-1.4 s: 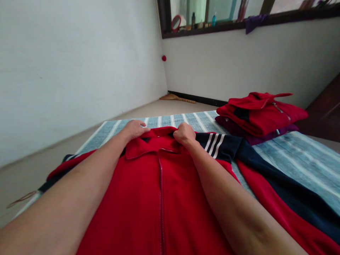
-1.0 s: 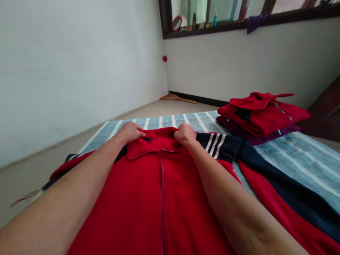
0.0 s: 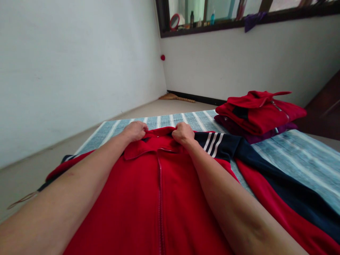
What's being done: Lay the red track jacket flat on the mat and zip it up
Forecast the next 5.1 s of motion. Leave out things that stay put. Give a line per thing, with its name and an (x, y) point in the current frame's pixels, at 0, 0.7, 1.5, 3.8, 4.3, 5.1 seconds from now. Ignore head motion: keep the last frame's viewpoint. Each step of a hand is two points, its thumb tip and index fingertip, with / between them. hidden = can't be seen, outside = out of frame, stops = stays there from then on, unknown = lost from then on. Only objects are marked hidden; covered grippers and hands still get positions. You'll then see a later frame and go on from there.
red track jacket with navy, white-striped sleeves: (160, 194) (161, 194) (161, 194) (161, 195) (161, 198) (164, 201)
left hand: (145, 134)/(149, 133) (158, 131)/(160, 133) (167, 127)/(169, 128) unknown
right hand: (176, 134)/(175, 132) (176, 133)/(175, 132) (172, 131)/(174, 131) (175, 133)/(174, 133) (173, 131)/(174, 133) (173, 144)/(165, 142)

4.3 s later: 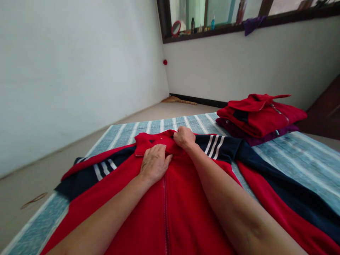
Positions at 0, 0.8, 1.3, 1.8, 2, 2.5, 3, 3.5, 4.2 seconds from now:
red track jacket with navy, white-striped sleeves: (165, 198) (168, 201) (169, 201) (166, 203) (166, 203) (165, 215) (166, 216) (167, 208) (167, 215)
left hand: (171, 155)/(167, 149) (167, 169)/(163, 156) (170, 171)/(168, 160) (171, 169)/(166, 156) (171, 168)/(165, 156) (193, 178)/(181, 163) stops
right hand: (176, 134)/(177, 136) (176, 147)/(168, 144) (172, 148)/(169, 143) (222, 183)/(215, 181) (277, 196)/(273, 188) (299, 203)/(289, 184) (224, 174)/(217, 174) (201, 162)/(199, 163) (293, 152)/(290, 155)

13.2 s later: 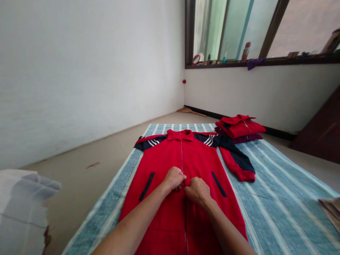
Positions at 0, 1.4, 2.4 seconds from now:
left hand: (184, 177)/(185, 184) (183, 176)/(184, 178) (189, 198)/(184, 172)

